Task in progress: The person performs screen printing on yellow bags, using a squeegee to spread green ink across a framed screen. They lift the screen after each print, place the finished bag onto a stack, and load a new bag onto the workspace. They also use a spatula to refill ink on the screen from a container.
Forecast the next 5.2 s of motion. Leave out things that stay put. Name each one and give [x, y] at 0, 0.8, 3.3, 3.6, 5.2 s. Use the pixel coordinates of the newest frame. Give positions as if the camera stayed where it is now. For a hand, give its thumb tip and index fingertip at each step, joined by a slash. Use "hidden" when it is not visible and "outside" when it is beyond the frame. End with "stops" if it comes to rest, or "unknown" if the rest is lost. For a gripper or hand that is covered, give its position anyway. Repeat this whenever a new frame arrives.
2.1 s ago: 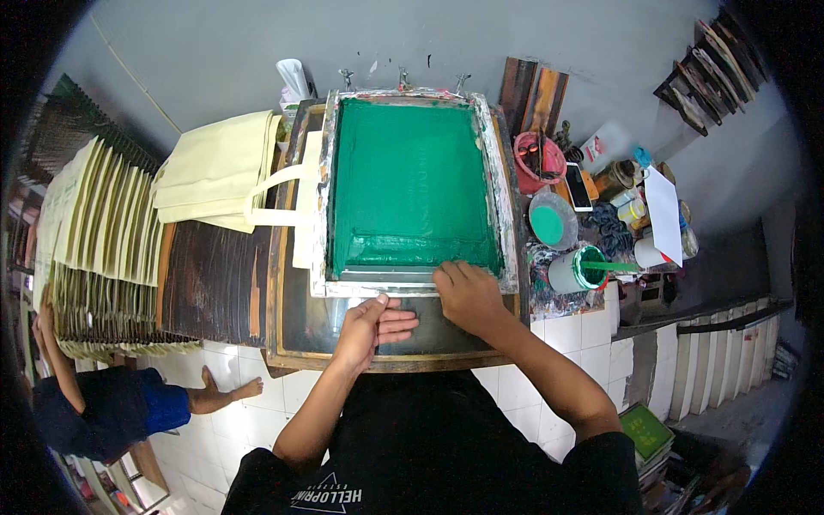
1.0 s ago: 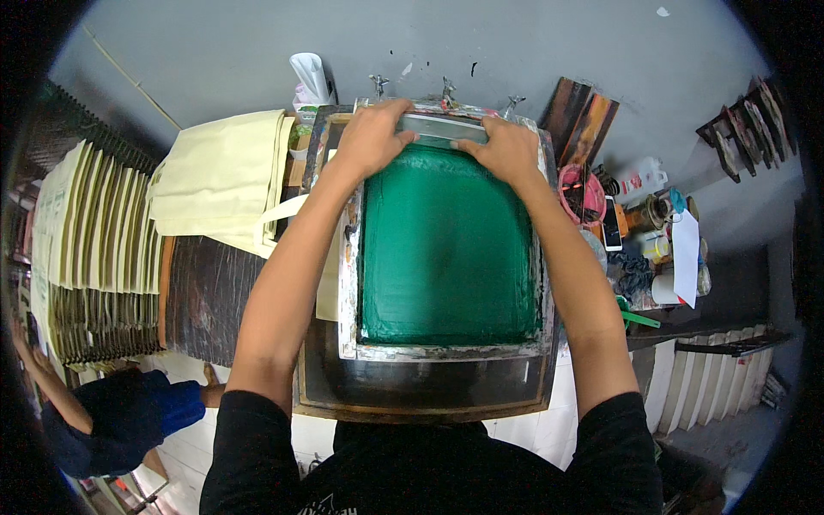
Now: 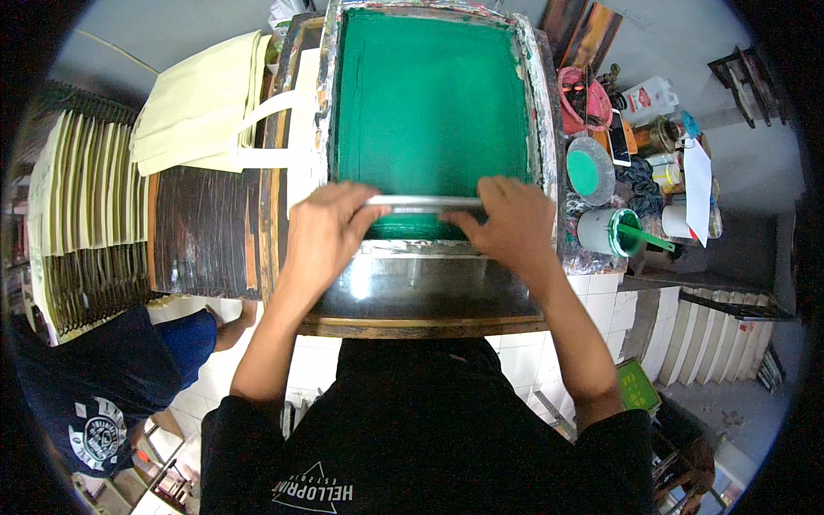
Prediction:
metal squeegee: [422, 209] outside hidden hidden hidden
framed green printing screen: [434, 118] outside hidden outside hidden
pale yellow tote bag: [200, 109] [200, 109] [184, 79] [316, 142] [403, 136]
left hand: [381, 209]/[372, 196] [298, 106]/[223, 78] [162, 109]/[171, 107] [399, 209]/[398, 191] [531, 117]/[514, 72]

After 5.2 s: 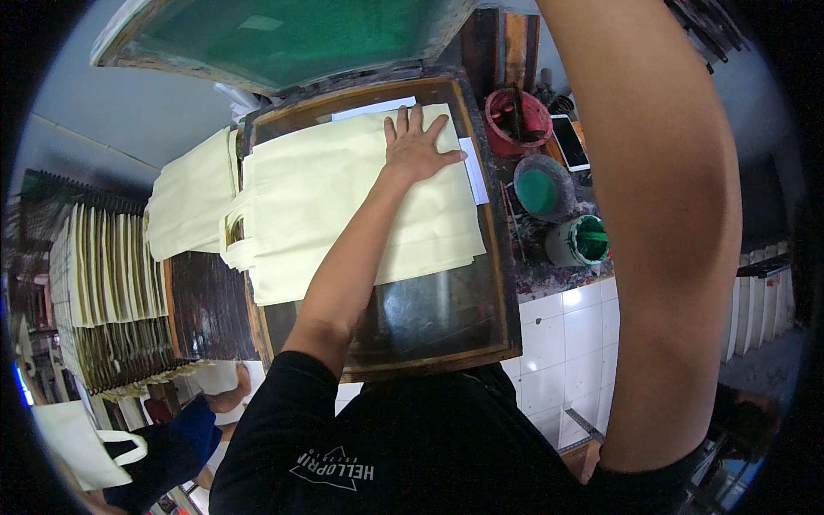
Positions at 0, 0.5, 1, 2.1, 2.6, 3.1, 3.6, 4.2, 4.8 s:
framed green printing screen: hidden hidden [300, 45] [369, 186] stops
pale yellow tote bag: [360, 203] [364, 203] [362, 203] [255, 210] stops
left hand: [465, 157]/[443, 117] [468, 156]/[443, 116] [462, 123]/[419, 82] [347, 229]/[362, 188] [368, 231]/[401, 209] [371, 232]/[400, 213] [369, 227]/[398, 205] [375, 222]/[399, 197] [374, 215]/[398, 185]

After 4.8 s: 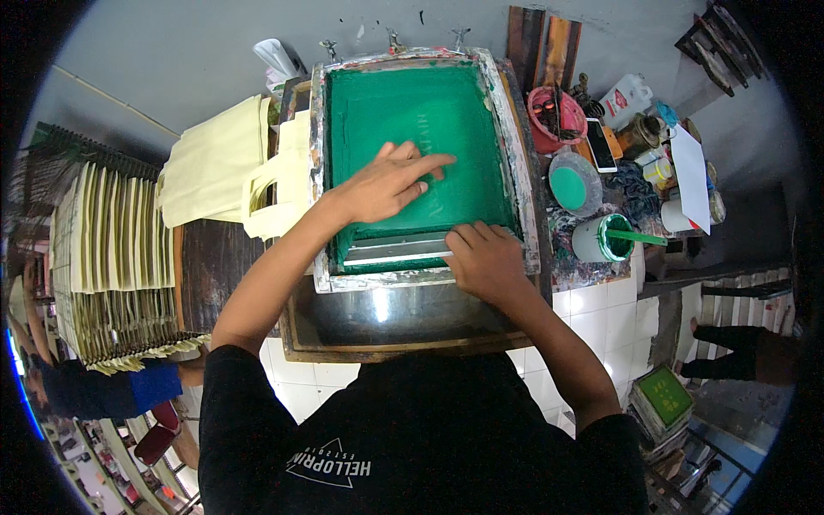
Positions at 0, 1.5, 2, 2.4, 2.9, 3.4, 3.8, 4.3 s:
metal squeegee: [418, 248] [396, 131] [393, 61] [385, 65] [393, 106] [400, 185] [410, 250] [407, 209]
framed green printing screen: [417, 162] [417, 162] [417, 162] [417, 162] [417, 162] [417, 162] [417, 162] [401, 137]
left hand: [422, 189]/[450, 162] [324, 250]/[310, 221] [315, 243]/[307, 219] [356, 67]/[343, 41] [366, 105]/[358, 97] [366, 188]/[359, 178] [366, 266]/[364, 254] [346, 273]/[241, 223]
right hand: [449, 258]/[456, 247] [423, 138]/[437, 124] [416, 68]/[427, 52] [405, 75]/[435, 60] [411, 114]/[448, 96] [425, 194]/[456, 174] [444, 255]/[461, 240] [485, 216]/[480, 198]

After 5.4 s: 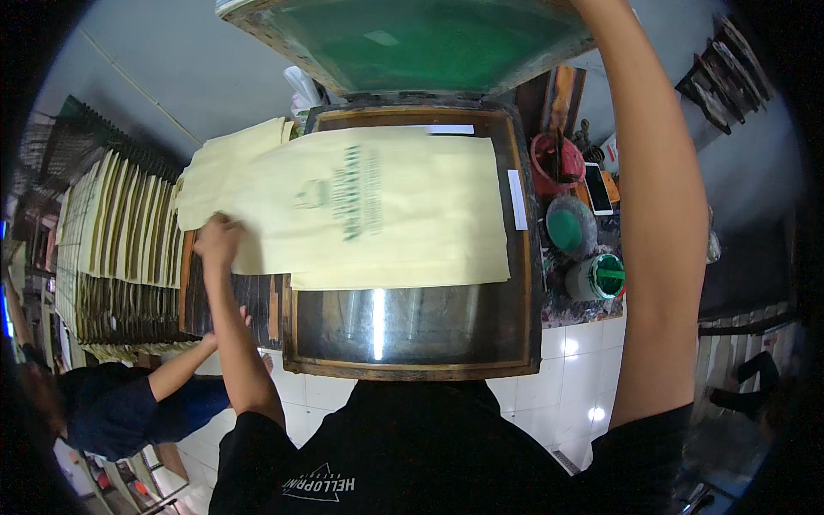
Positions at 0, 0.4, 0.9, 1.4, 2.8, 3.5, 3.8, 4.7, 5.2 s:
metal squeegee: hidden hidden hidden hidden [420, 181] [409, 115] [411, 135] [410, 280] [398, 101]
framed green printing screen: [418, 39] [415, 38] [413, 41] [412, 45] [417, 196] [417, 196] [417, 196] [417, 196] [401, 142]
pale yellow tote bag: [328, 200] [257, 208] [257, 208] [257, 208] hidden hidden hidden hidden hidden
pale yellow tote bag: [431, 225] [409, 209] [416, 207] [409, 210] [307, 177] stops
left hand: [243, 223]/[230, 223] [467, 192]/[448, 151] [507, 188]/[487, 144] [509, 173]/[484, 132] [405, 316]/[412, 328] [391, 118]/[386, 100] [392, 136]/[387, 125] [378, 308]/[363, 263] [309, 216]/[233, 167]

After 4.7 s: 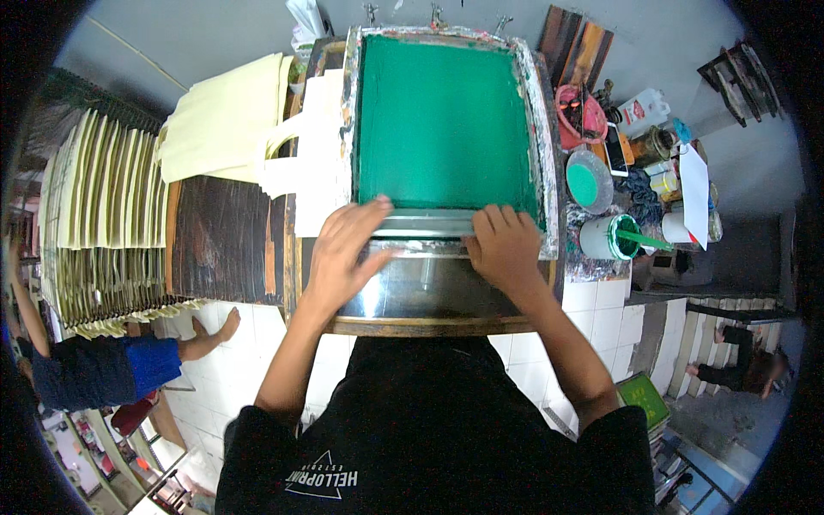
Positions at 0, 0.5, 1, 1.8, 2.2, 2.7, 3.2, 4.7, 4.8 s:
metal squeegee: [431, 224] [466, 11] hidden hidden hidden hidden hidden [474, 176] [469, 167]
framed green printing screen: [445, 131] [440, 66] outside outside outside outside outside [443, 133] [443, 133]
pale yellow tote bag: [321, 148] [321, 148] [424, 127] hidden hidden hidden hidden hidden hidden
pale yellow tote bag: hidden [423, 212] [423, 212] [427, 149] [426, 149] [426, 147] [421, 150] [320, 107] [320, 107]
left hand: [395, 256]/[381, 205] [329, 144]/[229, 88] [335, 165]/[306, 149] [427, 135]/[400, 93] [523, 126]/[500, 82] [529, 128]/[498, 83] [531, 127]/[497, 81] [445, 194]/[459, 154] [444, 182]/[450, 157]
right hand: [465, 236]/[479, 223] [557, 63]/[574, 52] unknown

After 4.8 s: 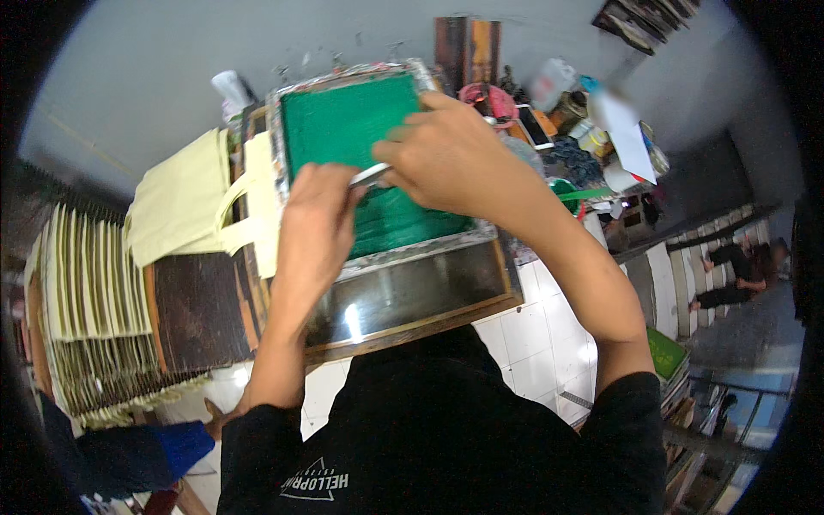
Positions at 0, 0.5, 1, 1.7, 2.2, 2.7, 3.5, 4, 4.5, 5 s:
metal squeegee: [371, 178] [264, 182] [290, 204] [273, 224] [253, 237] [234, 245] [226, 239] [209, 252] [215, 253] [212, 243]
green spatula: [583, 194] [563, 198] [584, 194] [605, 213] [438, 100] [422, 94] [407, 107] [338, 124] [352, 102] [348, 98]
left hand: [356, 196]/[354, 175] [290, 222]/[277, 211] [318, 234]/[294, 217] [294, 250]/[269, 231] [281, 260]/[261, 242] [263, 265]/[250, 244] [251, 264]/[239, 239] [232, 275]/[221, 253] [236, 277]/[225, 257] [236, 262]/[225, 243]
right hand: [393, 174]/[407, 157] [579, 192]/[586, 187] [612, 193]/[619, 188] [629, 221]/[630, 226] [478, 115]/[477, 112] [448, 120]/[458, 114] [411, 124]/[423, 123] [345, 141]/[357, 133] [384, 113]/[385, 103] [366, 103]/[368, 97]

